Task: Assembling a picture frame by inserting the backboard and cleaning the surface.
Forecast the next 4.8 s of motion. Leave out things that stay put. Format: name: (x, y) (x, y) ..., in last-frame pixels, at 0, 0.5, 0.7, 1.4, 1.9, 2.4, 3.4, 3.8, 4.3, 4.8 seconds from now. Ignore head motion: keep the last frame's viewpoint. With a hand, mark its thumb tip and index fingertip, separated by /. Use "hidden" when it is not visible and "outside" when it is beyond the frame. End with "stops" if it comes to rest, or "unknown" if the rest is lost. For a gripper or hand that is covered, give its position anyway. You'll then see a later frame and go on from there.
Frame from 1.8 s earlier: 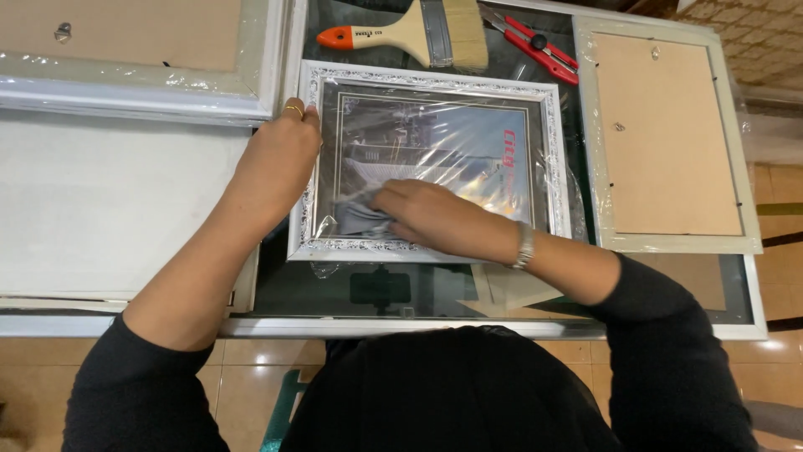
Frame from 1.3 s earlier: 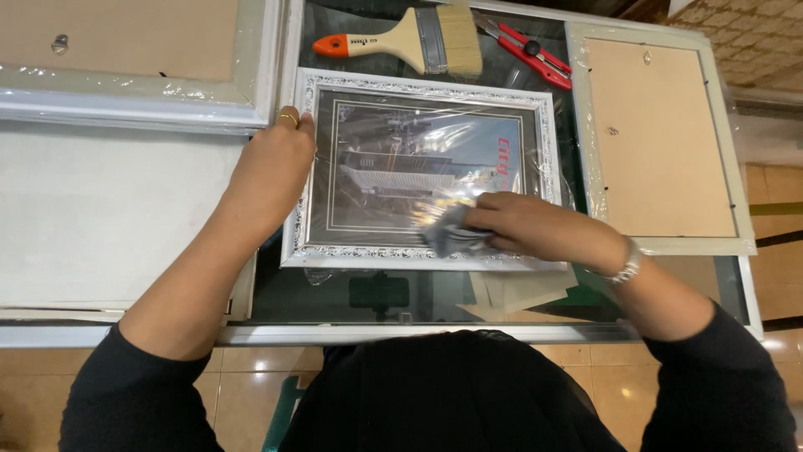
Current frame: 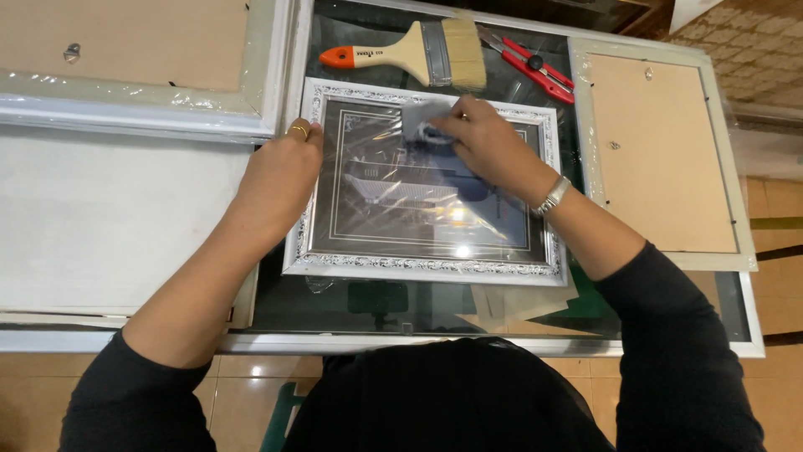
small grey cleaning cloth: (427, 123) (357, 224) (372, 123) (343, 137) (345, 253) (338, 113) (335, 127) (518, 156) (339, 163) (500, 179)
left hand: (298, 157)/(316, 130) (299, 159)/(315, 129) (298, 159)/(314, 130) (300, 157)/(313, 128) (297, 165)/(314, 133) (313, 166)/(314, 133) (304, 164)/(312, 132) stops
right hand: (457, 145)/(432, 130) (396, 221)/(364, 216) (400, 138)/(372, 123) (364, 137)/(338, 130) (371, 243)/(344, 239) (363, 111)/(343, 102) (360, 136)/(335, 128) (543, 169)/(507, 152) (367, 168)/(338, 159) (526, 195)/(494, 179)

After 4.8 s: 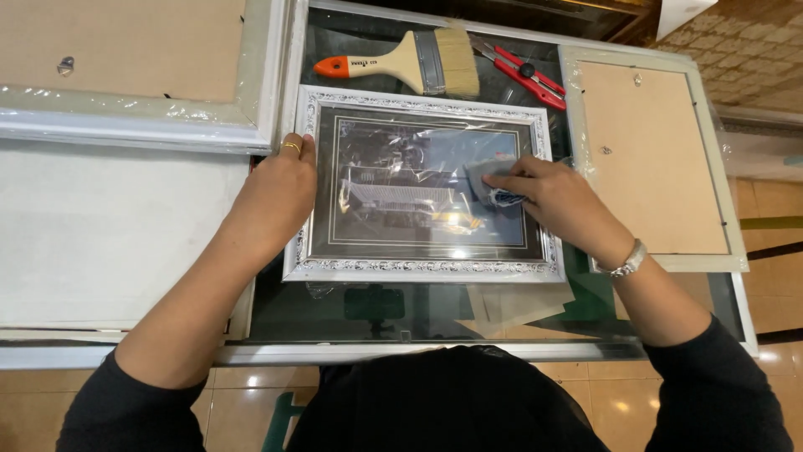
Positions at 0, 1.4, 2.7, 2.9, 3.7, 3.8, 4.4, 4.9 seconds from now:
small grey cleaning cloth: (494, 183) (331, 214) (490, 249) (502, 251) (453, 254) (490, 254) (492, 131) (447, 206)
right hand: (521, 199)/(489, 184) (359, 220)/(335, 222) (523, 263)/(486, 255) (532, 266)/(496, 256) (491, 268)/(453, 259) (524, 268)/(484, 255) (517, 151)/(485, 135) (484, 212)/(442, 199)

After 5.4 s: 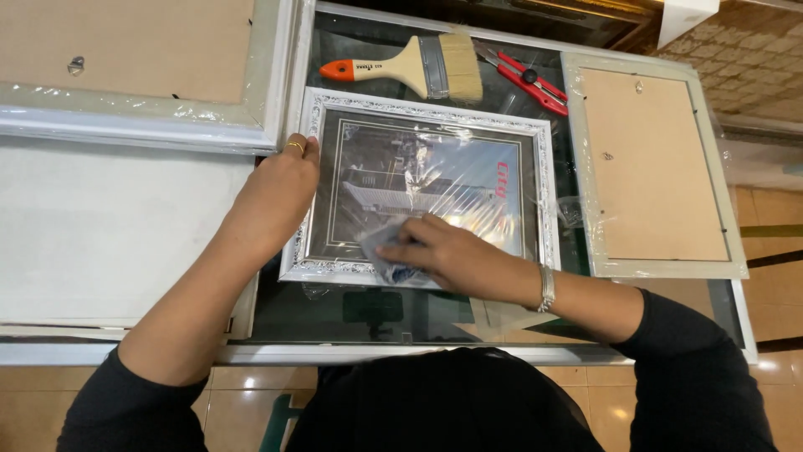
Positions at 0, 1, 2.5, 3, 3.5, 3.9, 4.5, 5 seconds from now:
small grey cleaning cloth: (390, 252) (348, 180) (376, 135) (353, 138) (343, 231) (363, 157) (438, 256) (444, 145)
left hand: (287, 182)/(310, 144) (289, 177)/(310, 142) (365, 128)/(380, 115) (365, 150)/(373, 142) (356, 249)/(370, 242) (374, 161)/(383, 161) (422, 261)/(441, 248) (432, 149)/(443, 142)
right hand: (421, 248)/(384, 241) (375, 182)/(348, 180) (514, 167)/(525, 133) stops

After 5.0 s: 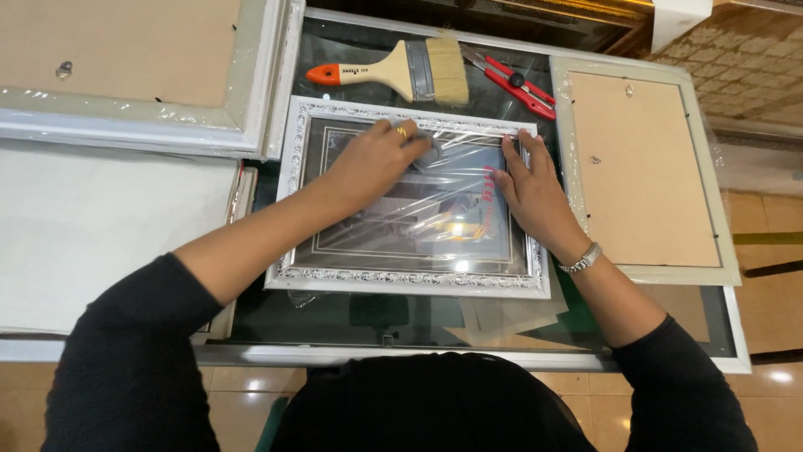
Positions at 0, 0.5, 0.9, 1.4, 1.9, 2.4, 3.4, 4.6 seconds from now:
small grey cleaning cloth: (424, 151) (432, 210) (461, 173) (479, 159) (494, 217) (516, 176) (507, 253) (516, 148)
left hand: (413, 154)/(423, 147) (428, 210)/(437, 208) (459, 185)/(463, 178) (472, 161)/(479, 158) (482, 211)/(489, 204) (507, 181)/(514, 170) (506, 248)/(511, 242) (500, 143)/(513, 140)
right hand: (496, 172)/(504, 139) (495, 173)/(504, 139) (495, 173)/(504, 139) (502, 170)/(505, 140) (537, 150)/(522, 128) (553, 135)/(548, 105) (546, 139)/(536, 114) (538, 153)/(533, 122)

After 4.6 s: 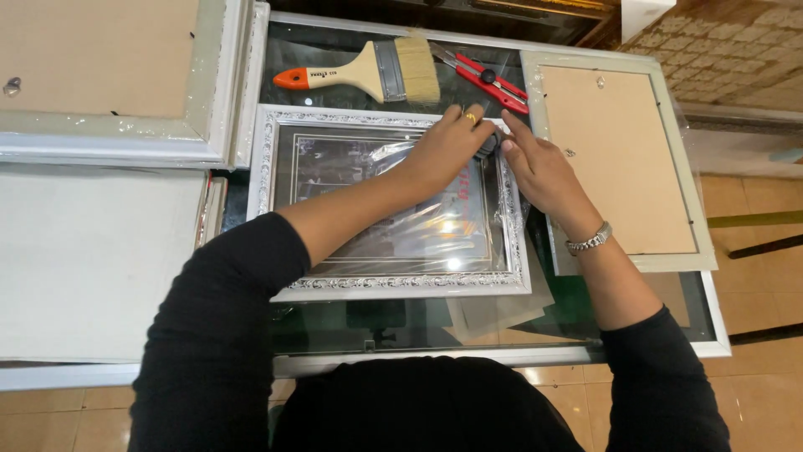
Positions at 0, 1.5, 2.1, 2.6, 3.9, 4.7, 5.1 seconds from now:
small grey cleaning cloth: (487, 142) (326, 177) (491, 198) (300, 215) (388, 246) (289, 245) (435, 256)
left hand: (471, 138)/(483, 134) (308, 183)/(331, 170) (465, 189)/(487, 184) (285, 214)/(309, 199) (371, 240)/(400, 238) (267, 258)/(294, 248) (417, 253)/(440, 251)
right hand: (508, 146)/(503, 116) (504, 166)/(493, 117) (508, 164)/(496, 120) (505, 167)/(492, 126) (494, 165)/(486, 127) (495, 168)/(485, 132) (494, 165)/(481, 131)

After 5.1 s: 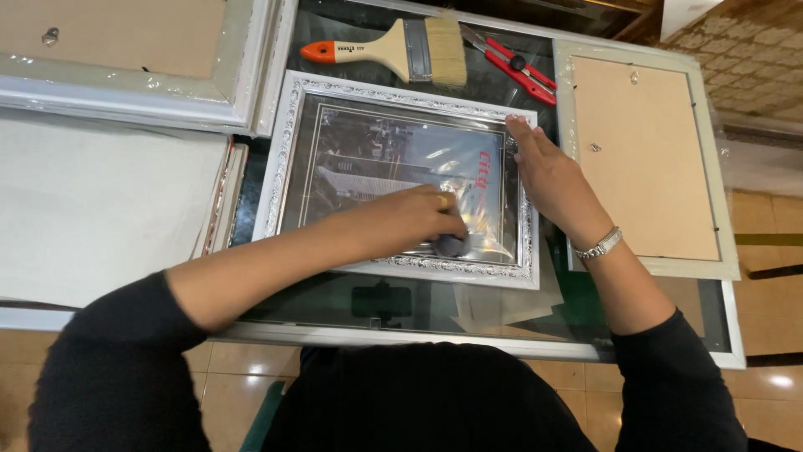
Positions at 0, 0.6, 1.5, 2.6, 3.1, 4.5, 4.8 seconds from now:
small grey cleaning cloth: (452, 240) (359, 237) (471, 243) (346, 174) (371, 155) (468, 211) (489, 125)
left hand: (434, 236)/(458, 235) (336, 238)/(360, 233) (451, 238)/(475, 236) (326, 176)/(345, 162) (355, 156)/(371, 141) (453, 209)/(475, 197) (473, 126)/(486, 118)

